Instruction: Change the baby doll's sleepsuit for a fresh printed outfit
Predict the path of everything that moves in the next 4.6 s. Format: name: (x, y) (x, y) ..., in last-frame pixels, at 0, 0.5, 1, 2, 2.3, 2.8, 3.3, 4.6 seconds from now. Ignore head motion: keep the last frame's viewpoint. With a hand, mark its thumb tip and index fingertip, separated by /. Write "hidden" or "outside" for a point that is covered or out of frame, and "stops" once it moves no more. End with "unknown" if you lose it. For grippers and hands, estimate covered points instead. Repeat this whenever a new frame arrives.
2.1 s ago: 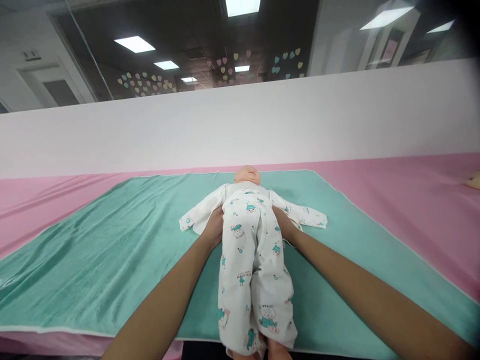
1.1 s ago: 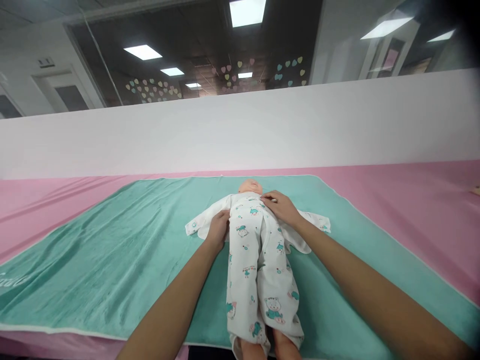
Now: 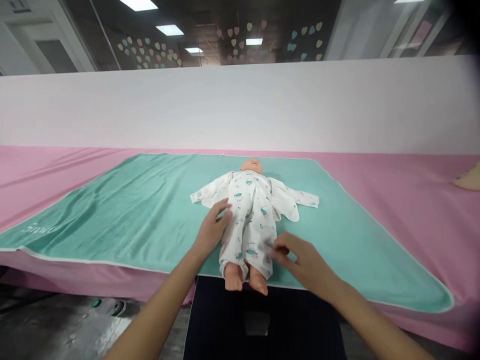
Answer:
white printed baby pants: (249, 222) (248, 220) (242, 237) (248, 232) (249, 230) (249, 241) stops
left hand: (230, 212)/(233, 207) (222, 269)/(225, 265) (204, 305)/(209, 289) (258, 294)/(263, 293) (264, 296)/(271, 287) (231, 288)/(237, 284) (220, 186)/(215, 185) (249, 196)/(257, 195)
right hand: (276, 250)/(277, 256) (243, 277)/(240, 277) (260, 301)/(255, 300) (288, 311)/(286, 317) (284, 309)/(284, 318) (304, 278)/(303, 283) (282, 193)/(287, 196) (260, 194)/(258, 195)

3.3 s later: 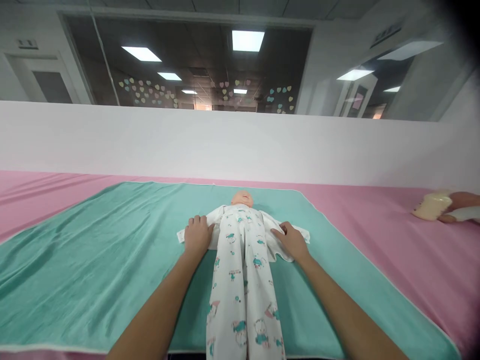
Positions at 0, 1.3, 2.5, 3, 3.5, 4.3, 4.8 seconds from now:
white printed baby shirt: (241, 214) (242, 219) (241, 226) (239, 225) (239, 223) (241, 224) (243, 223)
left hand: (213, 222)/(207, 221) (244, 236)/(252, 234) (196, 219)/(191, 218) (207, 230)/(200, 219) (189, 222)/(191, 221) (184, 224)/(183, 224) (204, 222)/(204, 224)
right hand: (275, 229)/(280, 231) (255, 233)/(253, 233) (264, 218)/(264, 218) (281, 234)/(282, 223) (290, 225)/(282, 218) (305, 224)/(305, 222) (278, 226)/(277, 228)

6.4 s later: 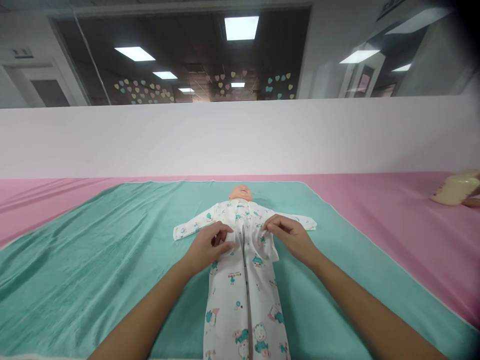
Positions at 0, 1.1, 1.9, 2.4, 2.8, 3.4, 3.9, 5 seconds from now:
left hand: (232, 239)/(231, 235) (244, 235)/(252, 236) (241, 199)/(238, 202) (241, 200)/(239, 201) (242, 201)/(238, 202) (239, 197)/(239, 193) (242, 200)/(241, 197) (239, 203)/(239, 192)
right hand: (271, 226)/(268, 233) (241, 199)/(243, 206) (247, 200)/(247, 201) (246, 202)/(243, 202) (242, 203)/(237, 205) (243, 205)/(245, 196) (244, 204)/(244, 201) (243, 205)/(245, 203)

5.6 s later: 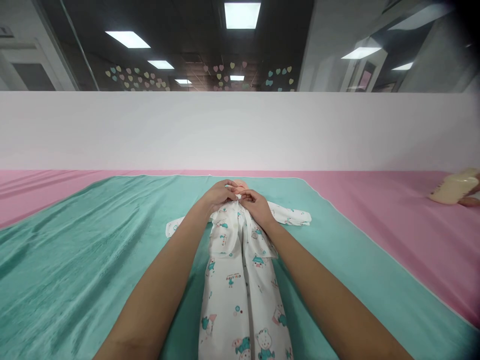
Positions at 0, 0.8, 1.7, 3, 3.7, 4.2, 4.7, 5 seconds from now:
left hand: (239, 199)/(237, 188) (242, 194)/(238, 189) (233, 197)/(243, 197) (240, 199)/(236, 199) (235, 193)/(239, 197) (225, 204)/(232, 203) (239, 211)/(236, 213) (237, 206)/(236, 211)
right hand: (242, 201)/(240, 195) (243, 201)/(240, 204) (245, 202)/(243, 205) (241, 198)/(241, 196) (243, 212)/(238, 208) (237, 217)/(238, 208) (245, 211)/(244, 215) (242, 207)/(240, 210)

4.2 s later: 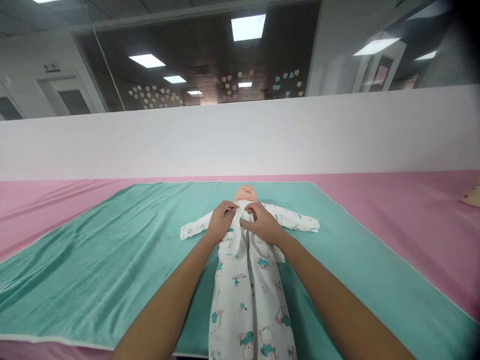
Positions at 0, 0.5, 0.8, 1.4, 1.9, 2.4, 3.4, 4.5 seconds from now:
left hand: (234, 208)/(240, 208) (246, 215)/(244, 217) (244, 211)/(243, 215) (244, 212)/(243, 213) (245, 213)/(242, 212) (240, 218)/(240, 213) (242, 216)/(241, 216) (241, 215)/(241, 217)
right hand: (245, 221)/(246, 212) (252, 215)/(251, 218) (249, 211)/(247, 214) (249, 211)/(246, 214) (248, 217)/(245, 214) stops

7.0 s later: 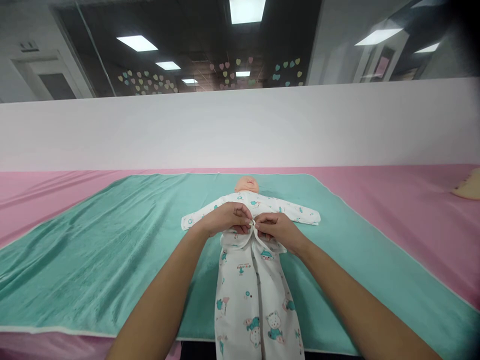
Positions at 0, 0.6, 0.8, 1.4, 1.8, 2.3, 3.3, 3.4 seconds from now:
left hand: (254, 222)/(252, 222) (255, 226)/(252, 220) (255, 223)/(253, 220) (246, 227)/(250, 220) (251, 222)/(251, 219) (256, 226)/(244, 231) (247, 226)/(241, 228) (247, 225)/(239, 227)
right hand: (258, 225)/(257, 231) (255, 231)/(251, 231) (255, 230)/(250, 233) (253, 231)/(250, 237) (258, 225)/(257, 227) stops

